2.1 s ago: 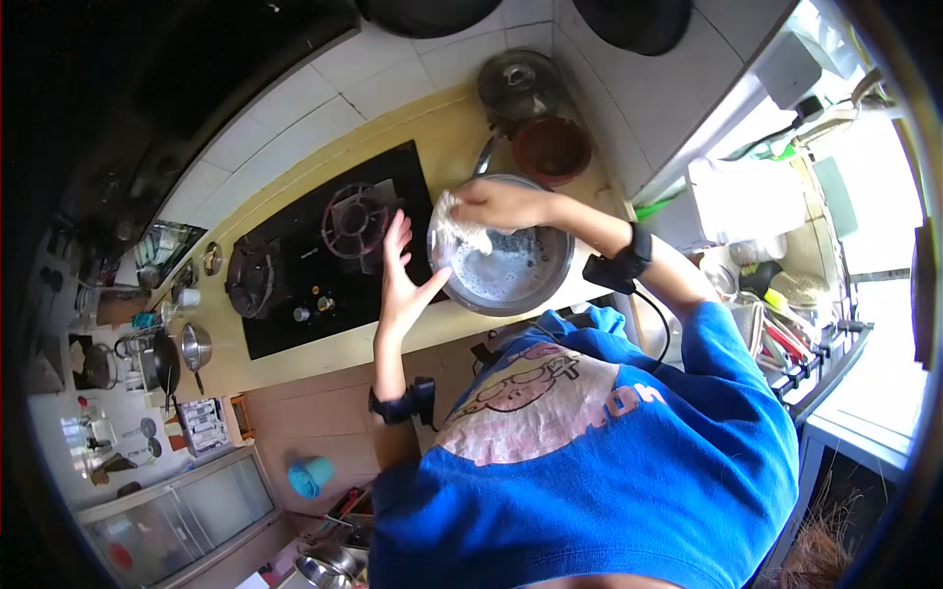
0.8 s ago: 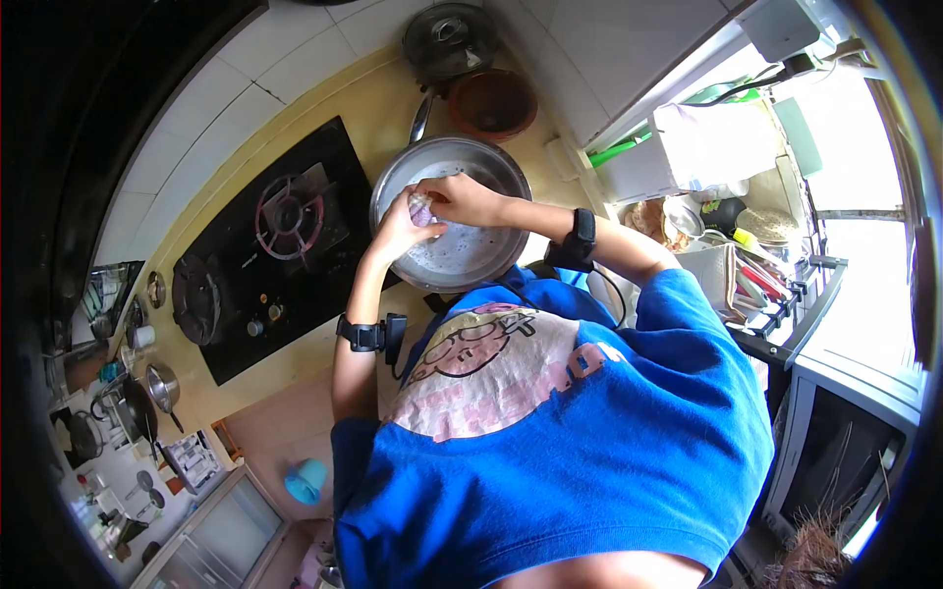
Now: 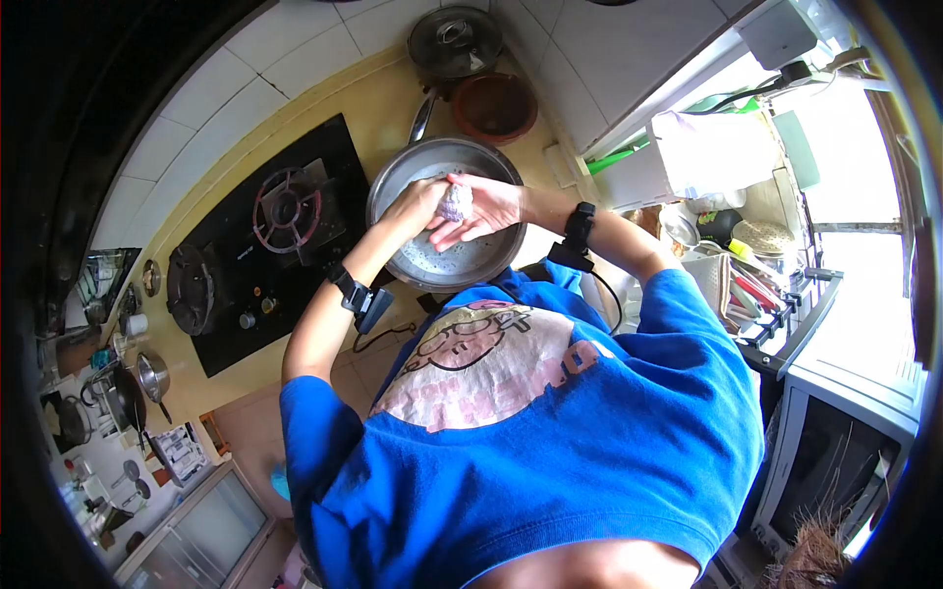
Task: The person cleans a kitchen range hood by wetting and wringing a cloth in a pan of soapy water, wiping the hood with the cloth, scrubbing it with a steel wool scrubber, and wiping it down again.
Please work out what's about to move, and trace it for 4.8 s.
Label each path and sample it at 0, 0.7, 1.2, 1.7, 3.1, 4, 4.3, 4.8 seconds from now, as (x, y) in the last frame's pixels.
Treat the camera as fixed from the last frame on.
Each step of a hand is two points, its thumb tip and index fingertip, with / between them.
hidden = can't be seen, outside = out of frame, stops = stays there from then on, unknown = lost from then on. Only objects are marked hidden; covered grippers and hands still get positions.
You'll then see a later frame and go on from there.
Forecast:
pink and white cloth: (455, 202) (444, 225) (434, 216) (423, 207) (415, 181) (340, 205) (358, 220) (372, 196)
left hand: (448, 203)/(456, 195) (438, 219)/(437, 207) (432, 225)/(428, 224) (440, 217)/(423, 221) (394, 191)/(386, 170) (317, 180)/(322, 171) (325, 180)/(328, 163) (313, 187)/(293, 139)
right hand: (452, 173)/(436, 224) (429, 238)/(436, 235) (433, 231)/(432, 220) (428, 202)/(410, 194) (413, 164)/(407, 156) (416, 171)/(406, 157) (376, 196)/(360, 175) (422, 164)/(399, 161)

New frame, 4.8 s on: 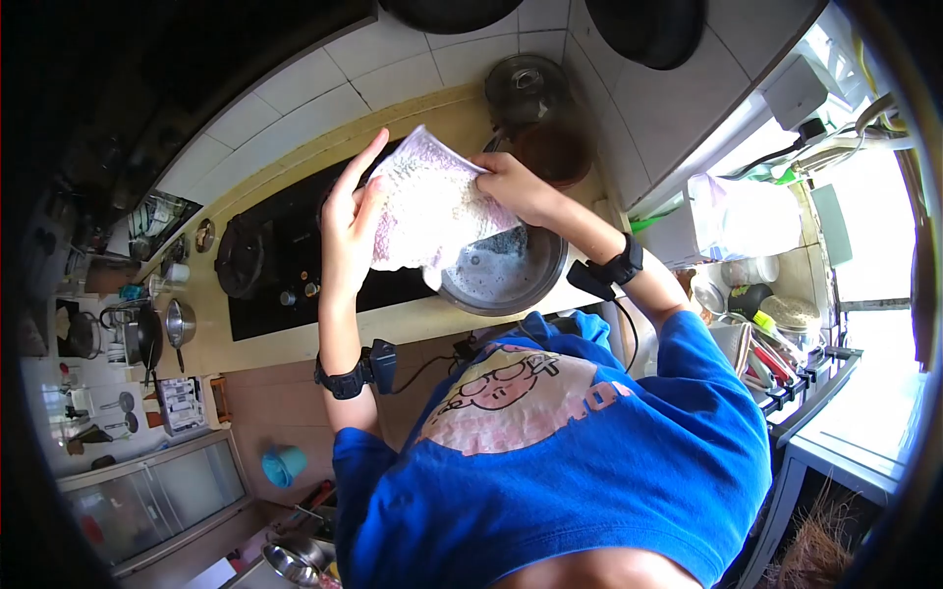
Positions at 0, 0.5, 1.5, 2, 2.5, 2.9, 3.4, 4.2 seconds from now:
pink and white cloth: (430, 203) (445, 164) hidden hidden hidden hidden hidden hidden
left hand: (385, 180)/(377, 139) (371, 155)/(363, 119) (344, 296)/(339, 282) (347, 305)/(345, 294) (347, 305)/(343, 293) (382, 281)/(377, 268) (363, 311)/(363, 302) (395, 312)/(396, 302)
right hand: (478, 188)/(459, 183) (484, 136)/(452, 142) unknown

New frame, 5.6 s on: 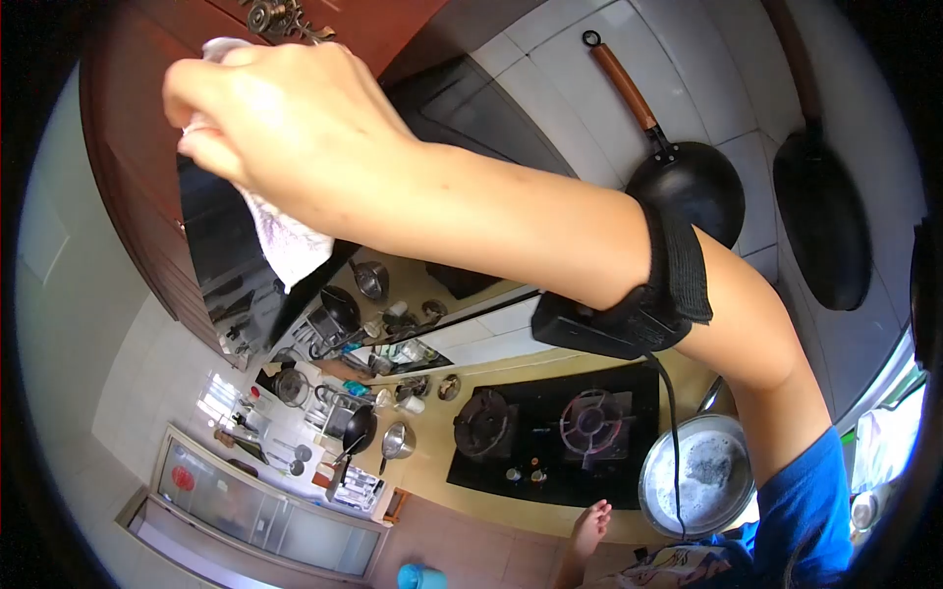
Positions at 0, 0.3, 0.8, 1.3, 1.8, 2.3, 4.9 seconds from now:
pink and white cloth: (280, 228) (286, 214) (421, 208) (284, 213) (342, 217) (368, 216) (436, 137)
right hand: (189, 142)/(205, 117) (236, 146)/(260, 117) (408, 188)/(397, 158) (232, 151)/(235, 131) (300, 162)/(304, 150) (320, 155)/(345, 144) (452, 152)/(415, 114)

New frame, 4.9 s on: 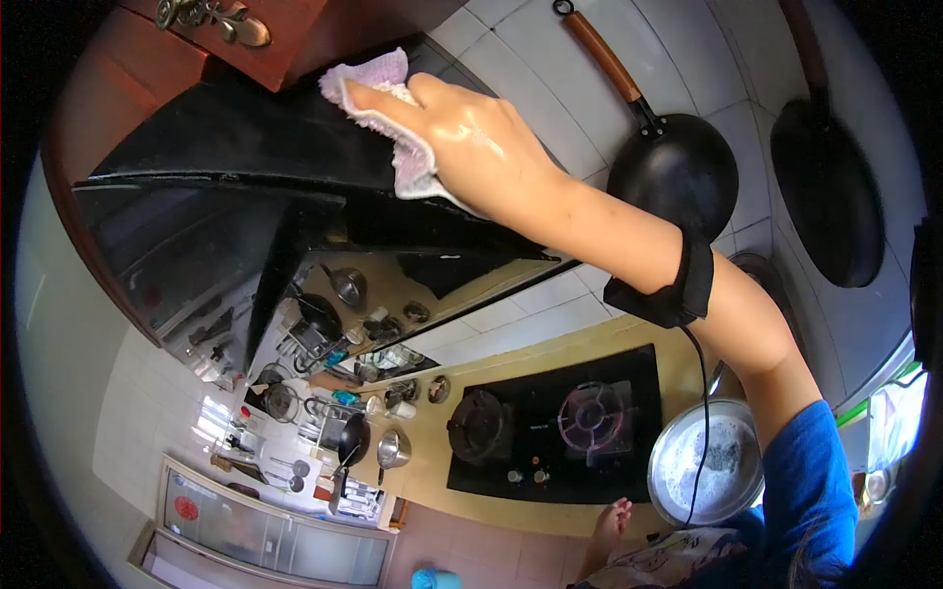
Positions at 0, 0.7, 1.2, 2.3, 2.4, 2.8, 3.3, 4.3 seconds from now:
pink and white cloth: (386, 121) (460, 158) (514, 207) (493, 144) (416, 98) (518, 187) (564, 224) (433, 209)
right hand: (407, 138)/(356, 94) (487, 166)/(480, 137) (539, 211)/(539, 195) (497, 149)/(512, 170) (427, 137)/(439, 155) (516, 163)/(526, 177) (561, 194)/(572, 197) (445, 231)/(441, 215)

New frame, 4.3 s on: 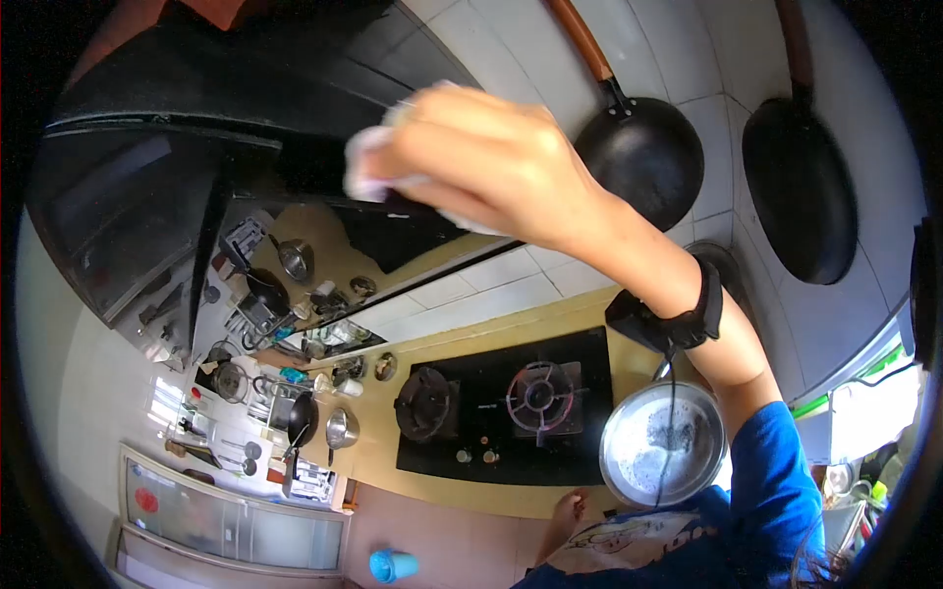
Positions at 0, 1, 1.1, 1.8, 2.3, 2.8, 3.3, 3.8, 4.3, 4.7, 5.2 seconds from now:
pink and white cloth: (380, 159) (314, 163) (251, 217) (163, 228) (362, 142) (226, 310) (169, 259) (202, 336) outside (361, 249) (334, 257)
left hand: (577, 496)/(583, 489) (581, 494)/(588, 488) (583, 492)/(589, 485) (583, 483)/(589, 475) (569, 487)/(576, 479) (559, 479)/(567, 471) (569, 477)/(576, 466) (569, 471)/(574, 461) (571, 475)/(577, 464) (567, 477)/(572, 467) (567, 483)/(572, 475)
right hand: (392, 186)/(389, 166) (313, 136)/(267, 122) (230, 174)/(183, 161) (213, 242)/(203, 239) (318, 66)/(308, 50) (174, 301)/(166, 277) (239, 304)/(199, 325) (245, 304)/(187, 316) (539, 76)/outside (342, 289)/(280, 287) (347, 304)/(294, 304)

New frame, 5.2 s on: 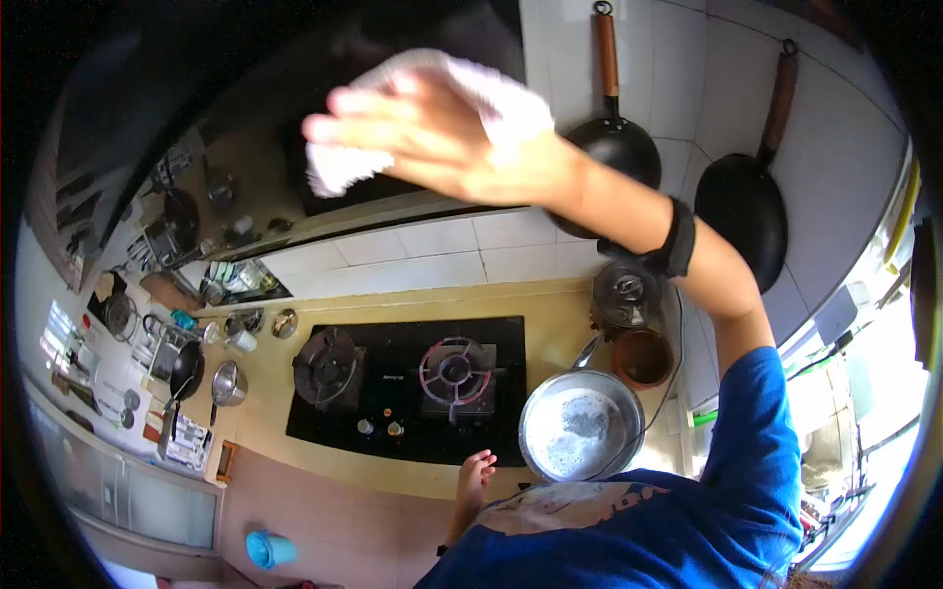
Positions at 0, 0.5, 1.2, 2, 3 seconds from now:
pink and white cloth: (435, 103) (399, 213) (603, 69) (544, 119) (607, 390)
left hand: (485, 459)/(488, 451) (485, 461)/(488, 453) (482, 461)/(485, 452) (485, 480)/(485, 475) (502, 486)/(502, 474)
right hand: (412, 158)/(354, 135) (385, 248)/(379, 238) (629, 17)/outside (536, 98)/(533, 66) (629, 360)/(628, 354)

